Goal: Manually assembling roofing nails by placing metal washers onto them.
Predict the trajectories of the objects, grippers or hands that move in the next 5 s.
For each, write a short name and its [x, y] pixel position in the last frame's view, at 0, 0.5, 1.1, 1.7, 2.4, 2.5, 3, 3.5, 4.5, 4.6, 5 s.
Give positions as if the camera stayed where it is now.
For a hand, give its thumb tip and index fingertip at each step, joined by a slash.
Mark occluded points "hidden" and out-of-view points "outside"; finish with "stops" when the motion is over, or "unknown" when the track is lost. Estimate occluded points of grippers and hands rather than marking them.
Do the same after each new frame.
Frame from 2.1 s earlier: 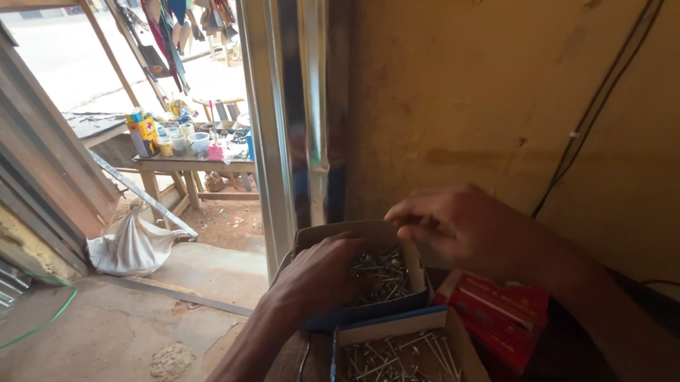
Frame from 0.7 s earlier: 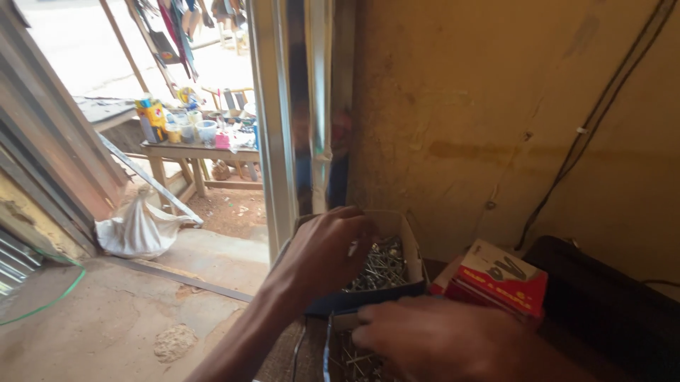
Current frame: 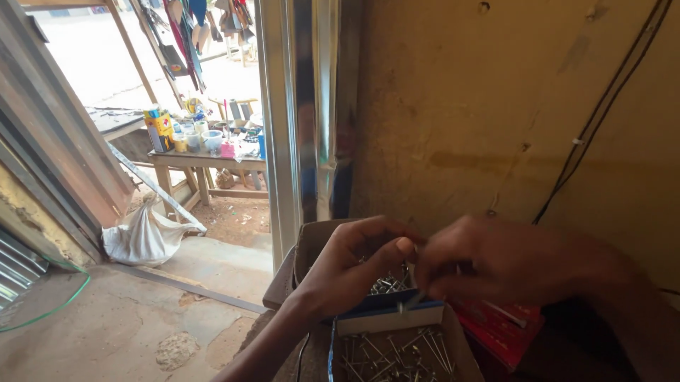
silver roofing nail with round head: [410, 301] [418, 225] [408, 220] [412, 218] [414, 222] [415, 222] [426, 250] [422, 238] [405, 238] [409, 242] [416, 236]
left hand: [407, 244]/[419, 243] [407, 247]/[407, 230] [398, 229]/[400, 208] [393, 224]/[396, 211] [396, 225]/[398, 212] [397, 232]/[401, 213] [421, 265]/[420, 254] [423, 260]/[418, 257] [404, 233]/[410, 252] [406, 237]/[415, 253] [393, 227]/[401, 241]
right hand: [438, 300]/[427, 306] [439, 230]/[431, 226] [431, 226]/[428, 235] [439, 226]/[433, 227] [441, 230]/[438, 234] [441, 231]/[440, 234] [439, 234]/[438, 236] [431, 253]/[425, 240] [426, 258]/[413, 239] [424, 259]/[415, 240] [428, 252]/[422, 243]

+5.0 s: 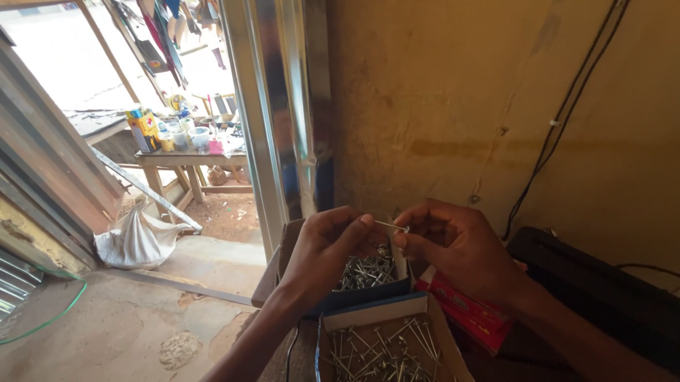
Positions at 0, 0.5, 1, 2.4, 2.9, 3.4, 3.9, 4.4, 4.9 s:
left hand: [367, 218]/[376, 231] [368, 221]/[373, 229] [357, 215]/[362, 217] [353, 220]/[366, 224] [361, 219]/[365, 221] [360, 222]/[366, 225] [359, 223]/[363, 225] [355, 219]/[362, 219] [357, 221]/[366, 220]
right hand: [401, 240]/[397, 232] [407, 231]/[395, 219] [407, 232]/[398, 225] [406, 240]/[397, 233] [406, 241]/[397, 235] [406, 243]/[397, 239] [405, 240]/[395, 236] [398, 246]/[391, 249] [407, 236]/[398, 234]

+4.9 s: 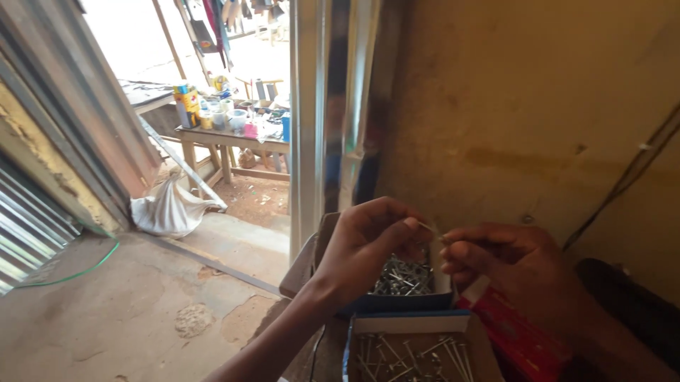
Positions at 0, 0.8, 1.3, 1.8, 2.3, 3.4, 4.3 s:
silver roofing nail with round head: [430, 230] [430, 238] [424, 242] [420, 245] [425, 235] [427, 226] [436, 217]
left hand: [413, 223]/[421, 223] [407, 222]/[420, 226] [402, 223]/[413, 235] [399, 227]/[411, 239] [407, 220]/[418, 222] [408, 214]/[415, 215] [413, 211]/[419, 210]
right hand: [460, 246]/[449, 242] [458, 260]/[445, 252] [453, 265]/[440, 259] [451, 265]/[438, 257] [454, 260]/[439, 249] [453, 251]/[442, 243] [466, 236]/[454, 227]

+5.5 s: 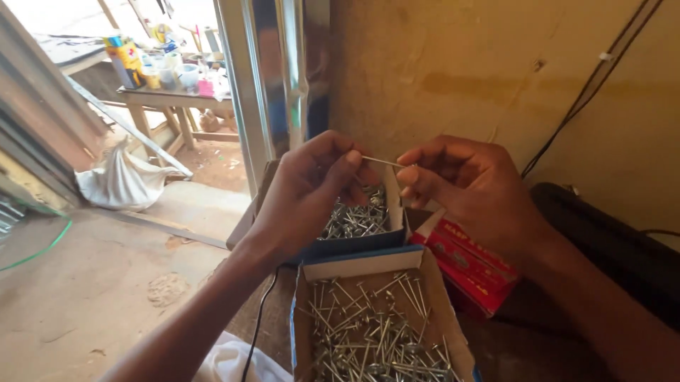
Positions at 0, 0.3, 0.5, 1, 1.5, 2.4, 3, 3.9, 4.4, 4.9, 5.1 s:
silver roofing nail with round head: [382, 161] [384, 162] [383, 161] [383, 165] [378, 167] [379, 172] [384, 174] [396, 175] [393, 174] [395, 194] [378, 164]
left hand: [356, 156]/[365, 163] [357, 159]/[366, 167] [357, 156]/[368, 162] [356, 158]/[367, 165] [353, 160]/[366, 162] [355, 158]/[366, 164] [356, 158]/[363, 166] [370, 175]/[374, 172] [369, 178]/[369, 171] [384, 200]/[388, 191] [377, 181]/[373, 167]
right hand: [406, 178]/[402, 168] [414, 176]/[404, 168] [414, 174]/[405, 167] [412, 179]/[402, 172] [406, 183]/[397, 175] [410, 191]/[404, 186] [408, 195]/[401, 185] [417, 185]/[409, 177] [410, 200]/[404, 174] [407, 211]/[396, 189] [408, 200]/[393, 165]

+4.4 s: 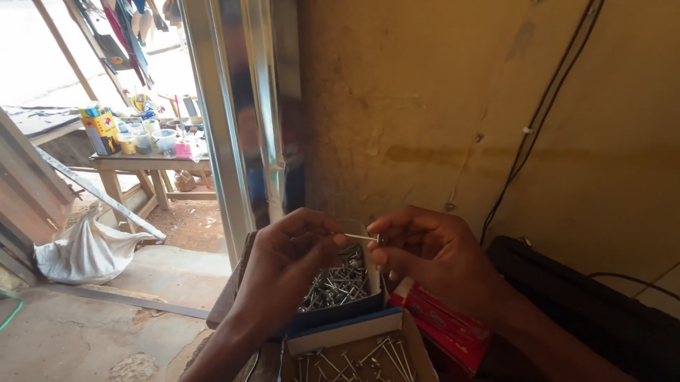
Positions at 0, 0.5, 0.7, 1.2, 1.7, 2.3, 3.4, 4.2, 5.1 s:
silver roofing nail with round head: [362, 237] [365, 256] [349, 228] [348, 241] [357, 234] [368, 249] [350, 248] [365, 240] [358, 238]
left hand: [340, 242]/[341, 235] [355, 263]/[359, 254] [348, 246]/[344, 233] [344, 245]/[346, 235] [338, 242]/[345, 223] [362, 263]/[363, 255] [357, 255]/[355, 253] [352, 253]/[354, 234] [350, 243]/[346, 230]
right hand: [379, 261]/[372, 236] [377, 271]/[366, 249] [378, 260]/[362, 226] [380, 260]/[379, 254] [386, 233]/[381, 240] [384, 243]/[381, 242] [375, 267]/[370, 256] [381, 262]/[372, 230] [382, 248]/[379, 260]

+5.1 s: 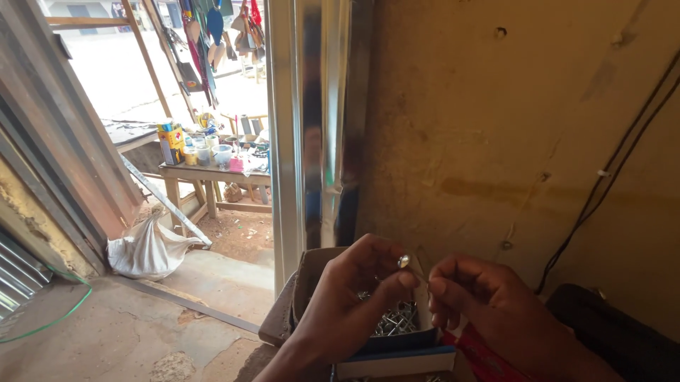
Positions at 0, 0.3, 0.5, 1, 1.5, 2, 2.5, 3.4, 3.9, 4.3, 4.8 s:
silver roofing nail with round head: [414, 271] [417, 271] [410, 263] [406, 269] [410, 269] [427, 240] hidden hidden hidden hidden hidden
silver roofing nail: hidden hidden hidden hidden hidden hidden hidden outside outside [420, 280] [420, 304]
left hand: [410, 277]/[405, 262] [402, 267]/[402, 268] [393, 265]/[394, 255] [399, 278]/[391, 251] [412, 301]/[413, 256] [408, 294]/[409, 235] [349, 235]/[343, 216] outside outside/[445, 375] [412, 284]/[394, 288] [422, 270]/[396, 281]
right hand: [437, 283]/[432, 295] [440, 274]/[431, 285] [435, 278]/[428, 276] [428, 281]/[427, 282] [426, 284]/[418, 283] [457, 254]/[445, 265] [419, 289]/[416, 281] [426, 291]/[417, 288] [428, 287]/[418, 289] [435, 283]/[421, 297] [434, 325]/[427, 316]

